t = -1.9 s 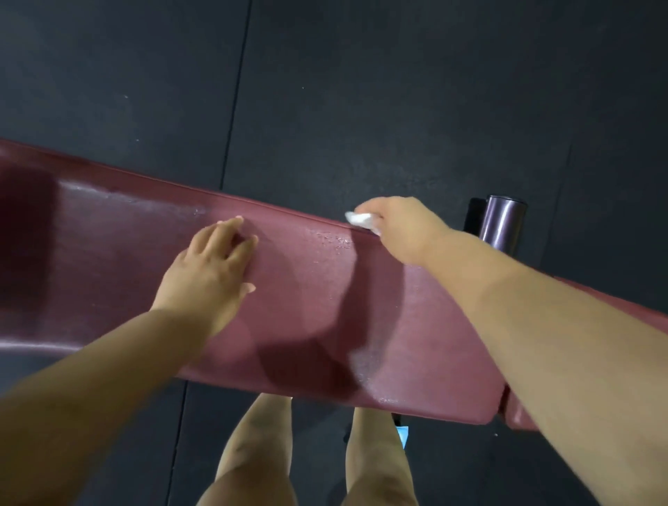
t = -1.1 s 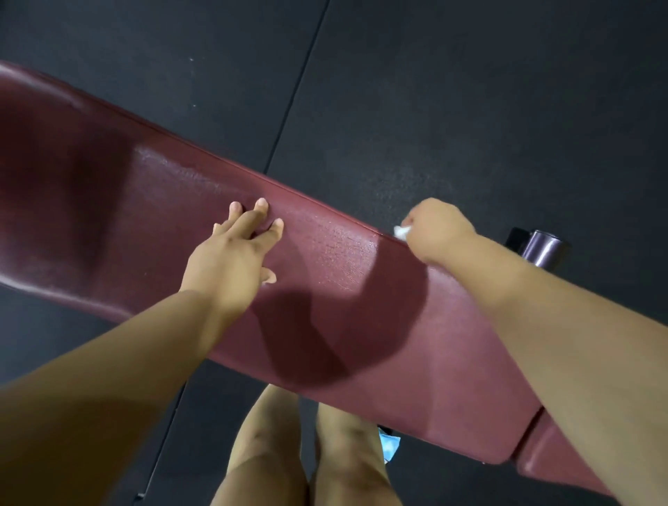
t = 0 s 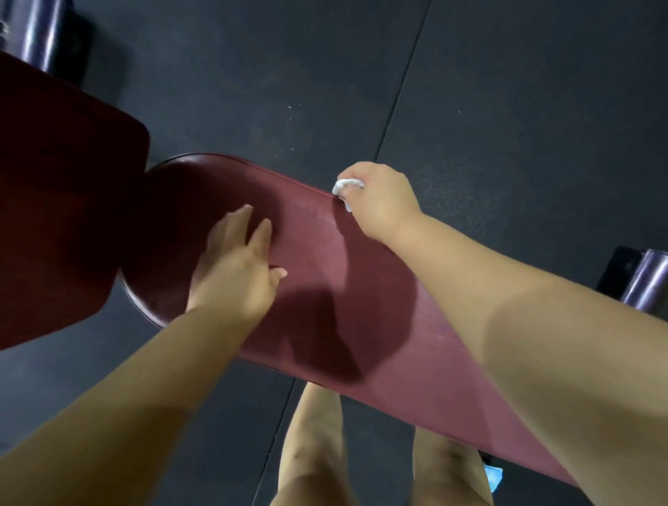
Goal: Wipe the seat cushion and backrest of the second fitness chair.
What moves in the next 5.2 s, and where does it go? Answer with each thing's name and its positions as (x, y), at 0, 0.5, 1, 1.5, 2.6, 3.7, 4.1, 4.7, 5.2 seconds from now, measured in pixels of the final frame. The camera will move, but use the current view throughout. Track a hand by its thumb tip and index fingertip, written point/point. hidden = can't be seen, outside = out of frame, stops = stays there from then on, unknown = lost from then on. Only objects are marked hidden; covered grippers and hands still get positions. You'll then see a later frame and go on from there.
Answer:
crumpled white cleaning wipe: (345, 189) (310, 173) (274, 158) (159, 155) hidden outside outside outside (66, 103)
left hand: (283, 267)/(263, 220) (260, 256)/(249, 202) (231, 274)/(223, 210) (232, 275)/(221, 212) outside outside outside outside outside
right hand: (358, 191)/(348, 195) (320, 174)/(310, 174) (276, 160)/(268, 165) (179, 145)/(157, 155) unknown

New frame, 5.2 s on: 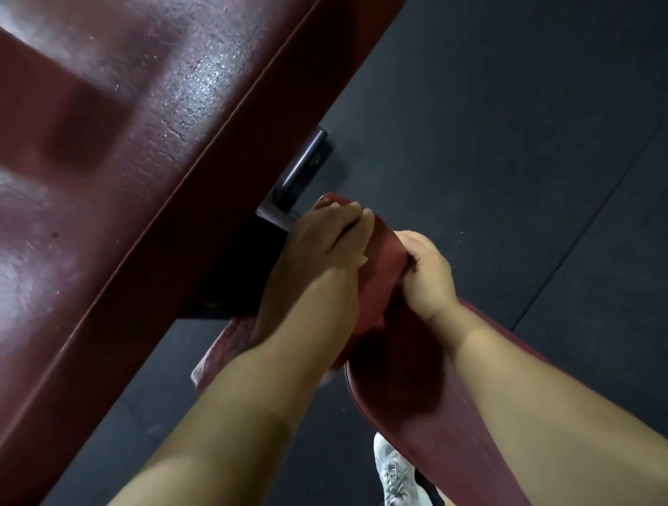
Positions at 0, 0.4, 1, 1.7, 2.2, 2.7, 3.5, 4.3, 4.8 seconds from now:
crumpled white cleaning wipe: (404, 264) (416, 285) (408, 363) (372, 371) (274, 394) (215, 361) (296, 377) (319, 325) (387, 237)
left hand: (347, 257)/(357, 215) (343, 262)/(359, 216) (260, 416)/(256, 367) (233, 404)/(233, 373) (232, 411)/(224, 383) (220, 424)/(208, 389) (233, 429)/(227, 405) (210, 426)/(203, 382) (222, 410)/(210, 377)
right hand: (401, 260)/(384, 237) (417, 286)/(403, 283) (421, 365)/(406, 351) (383, 378)/(370, 364) (298, 400)/(273, 397) (218, 370)/(209, 351) (309, 393)/(319, 373) (325, 332)/(316, 320) (394, 252)/(398, 211)

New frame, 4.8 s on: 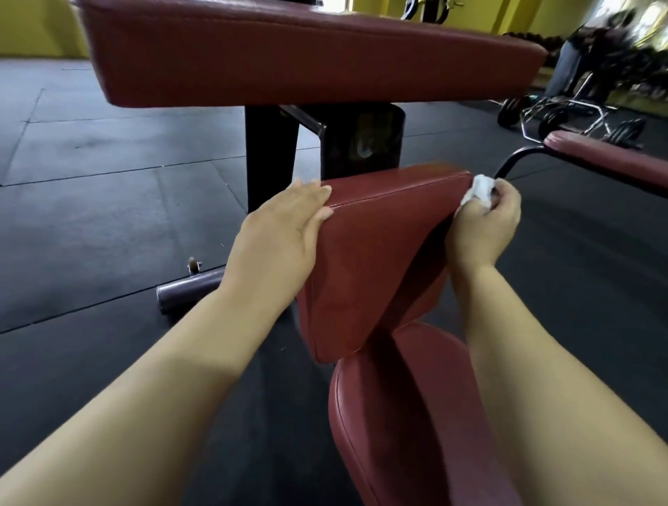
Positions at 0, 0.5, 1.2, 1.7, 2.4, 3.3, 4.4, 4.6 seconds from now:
crumpled white cleaning wipe: (478, 192) (443, 215) (461, 241) (352, 303) (447, 270) (359, 339) (351, 361) (401, 325)
left hand: (324, 207)/(325, 186) (326, 209)/(327, 186) (324, 239)/(316, 191) (325, 242)/(317, 187) (328, 273)/(307, 233) (330, 310)/(311, 303) (297, 327)/(293, 312) (255, 306)/(241, 303)
right hand: (484, 195)/(492, 178) (444, 232)/(443, 220) (467, 247)/(461, 236) (349, 314)/(349, 308) (436, 276)/(440, 274) (358, 353)/(360, 338) (353, 352)/(353, 355) (404, 312)/(411, 319)

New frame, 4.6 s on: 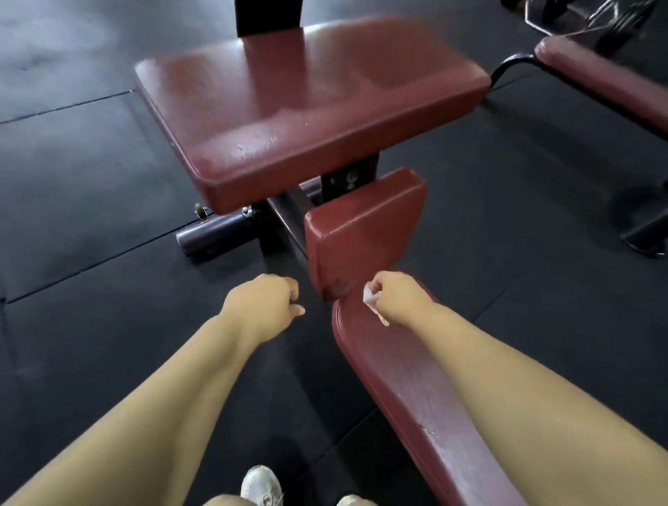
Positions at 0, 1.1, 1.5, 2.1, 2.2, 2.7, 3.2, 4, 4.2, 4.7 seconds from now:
crumpled white cleaning wipe: (373, 300) (253, 208) (343, 153) (406, 125) (396, 133) (496, 81) (449, 55) (387, 19) (368, 19) (273, 32)
left hand: (301, 303)/(292, 299) (189, 168)/(212, 148) (251, 146)/(250, 140) (328, 115)/(315, 117) (358, 118)/(355, 97) (409, 81)/(393, 83) (408, 56)/(397, 43) (368, 45)/(365, 28) (353, 41)/(351, 30) (279, 62)/(265, 58)
right hand: (375, 292)/(378, 299) (242, 202)/(255, 216) (344, 153)/(347, 146) (412, 117)/(414, 119) (408, 121)/(408, 126) (483, 100)/(475, 92) (451, 47)/(448, 69) (392, 12)/(388, 27) (376, 10)/(373, 21) (279, 22)/(274, 34)

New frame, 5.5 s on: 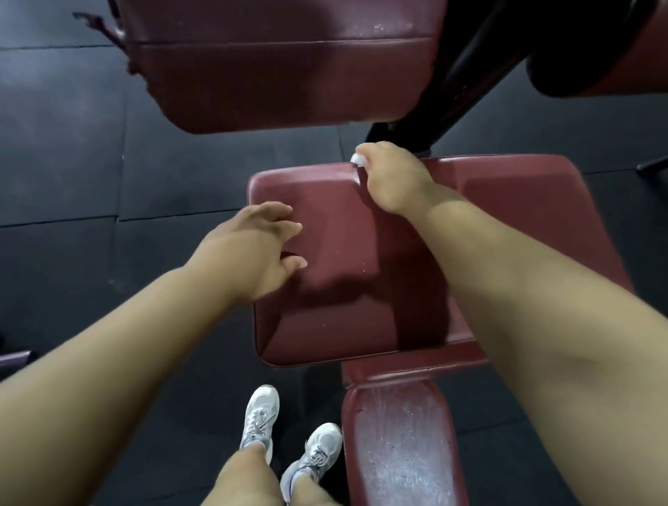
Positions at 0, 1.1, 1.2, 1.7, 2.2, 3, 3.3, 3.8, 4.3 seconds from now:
crumpled white cleaning wipe: (358, 160) hidden hidden (333, 189) (335, 162) (362, 204) (248, 299) (278, 321) (325, 324)
left hand: (308, 256)/(303, 214) (165, 318)/(174, 301) (168, 322)/(176, 304) (217, 275)/(226, 256) (247, 260)/(255, 223) (235, 239)/(258, 213) (238, 242)/(260, 214) (251, 253)/(260, 222) (277, 270)/(276, 226)
right hand: (368, 162)/(360, 169) (249, 296)/(248, 304) (269, 334)/(257, 338) (328, 185)/(329, 175) (334, 160)/(333, 161) (365, 203)/(362, 205) (252, 309)/(252, 303) (289, 333)/(283, 324) (333, 346)/(317, 333)

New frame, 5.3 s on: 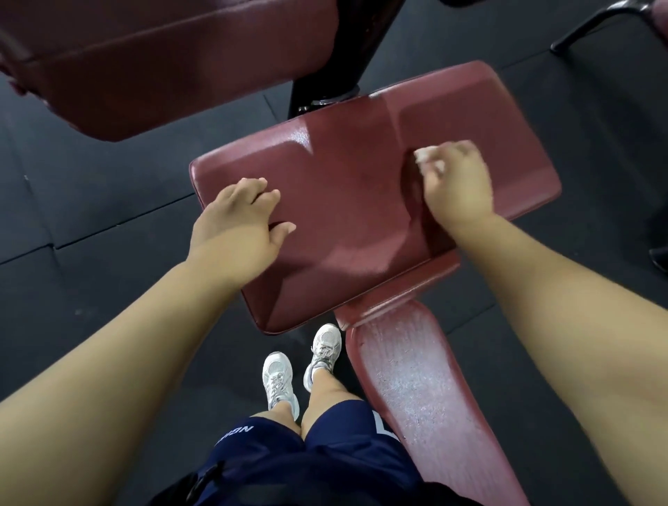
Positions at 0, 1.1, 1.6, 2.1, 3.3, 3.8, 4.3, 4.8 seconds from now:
crumpled white cleaning wipe: (427, 157) (372, 107) (370, 199) (398, 238) (536, 128) (478, 81) (413, 85) (508, 152)
left hand: (290, 220)/(272, 187) (321, 194)/(303, 169) (335, 199)/(325, 172) (346, 200)/(335, 181) (393, 166)/(384, 133) (392, 165)/(387, 135) (393, 163)/(389, 132) (365, 195)/(359, 171)
right hand: (425, 164)/(418, 160) (381, 111)/(365, 108) (384, 209)/(365, 194) (412, 259)/(392, 235) (537, 139)/(529, 131) (483, 100)/(474, 85) (431, 109)/(414, 83) (510, 177)/(515, 147)

